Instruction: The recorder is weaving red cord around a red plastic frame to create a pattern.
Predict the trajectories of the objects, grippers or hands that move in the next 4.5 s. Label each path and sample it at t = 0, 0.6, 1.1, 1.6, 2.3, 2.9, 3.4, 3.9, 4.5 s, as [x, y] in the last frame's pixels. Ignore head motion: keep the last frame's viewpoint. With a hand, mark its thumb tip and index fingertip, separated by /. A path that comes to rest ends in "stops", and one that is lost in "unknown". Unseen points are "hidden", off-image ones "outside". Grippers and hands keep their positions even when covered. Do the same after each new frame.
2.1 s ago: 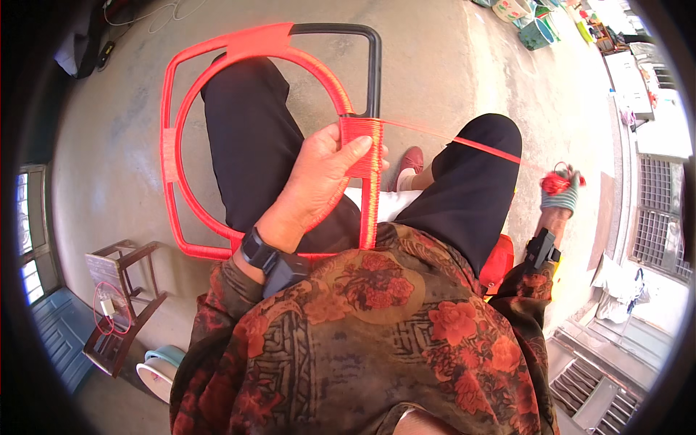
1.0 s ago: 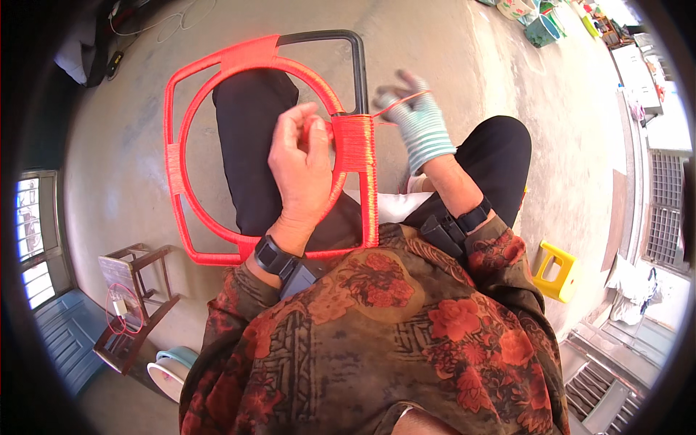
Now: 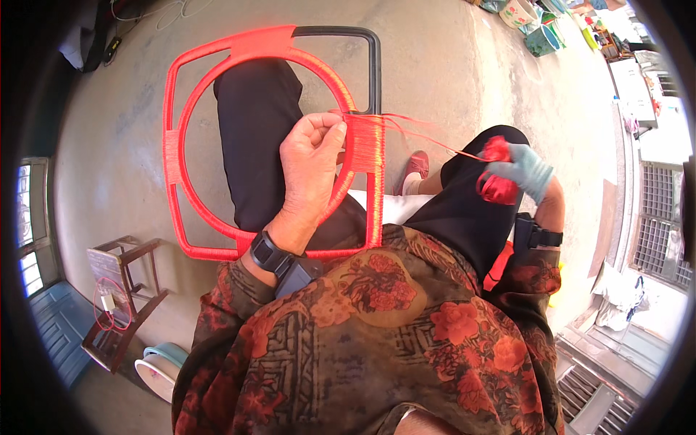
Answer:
bundle of red cord: [497, 171] [419, 131] [423, 152] [447, 125] [423, 119] [436, 124] [327, 91] [305, 106] [522, 112]
left hand: [343, 125]/[343, 120] [346, 121]/[339, 119] [335, 117]/[333, 123] [320, 112]/[327, 112] [359, 125]/[368, 123] [325, 118]/[336, 116] [310, 112]/[316, 98] [332, 123]/[340, 114] [332, 118]/[330, 106]
right hand: [495, 167]/[492, 163] [409, 108]/[397, 100] [410, 135]/[405, 145] [429, 102]/[427, 105] [441, 81]/[432, 95] [430, 90]/[423, 97] [363, 106]/[343, 83] [356, 121]/[345, 105] [554, 125]/[542, 103]

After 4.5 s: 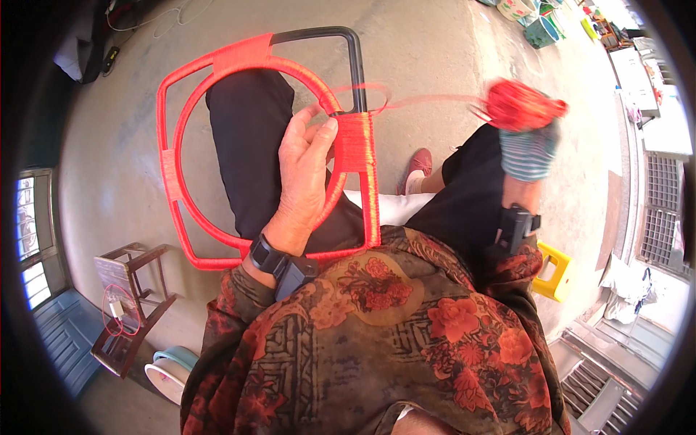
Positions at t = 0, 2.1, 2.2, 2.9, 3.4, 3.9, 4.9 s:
bundle of red cord: [522, 107] [573, 180] [537, 153] [366, 154] [334, 132] [549, 126] [442, 124]
left hand: [329, 121]/[328, 109] [358, 133]/[370, 132] [336, 120]/[353, 124] [333, 130]/[337, 118] [339, 138]/[320, 105] [332, 121]/[331, 112] [331, 123]/[325, 107]
right hand: [555, 119]/[542, 97] [594, 176]/[582, 162] [558, 147]/[547, 124] [357, 132]/[356, 94] [328, 138]/[324, 71] [549, 120]/[553, 106] [436, 99]/[429, 105]

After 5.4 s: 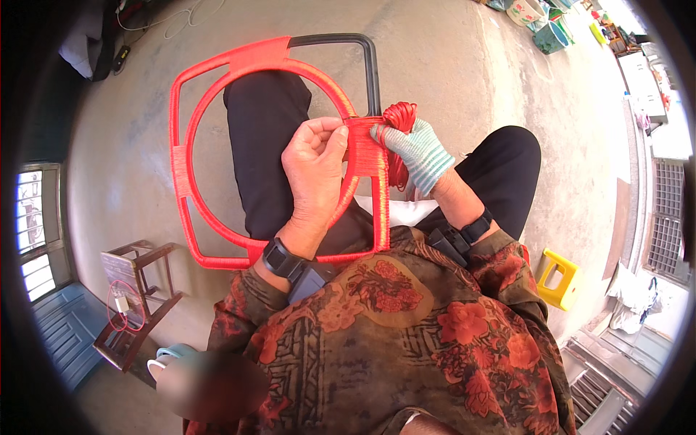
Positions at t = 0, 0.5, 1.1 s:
bundle of red cord: [399, 144] [403, 151] [433, 121]
right hand: [374, 130]/[375, 133] [380, 140]/[378, 142] [451, 83]/[443, 87]

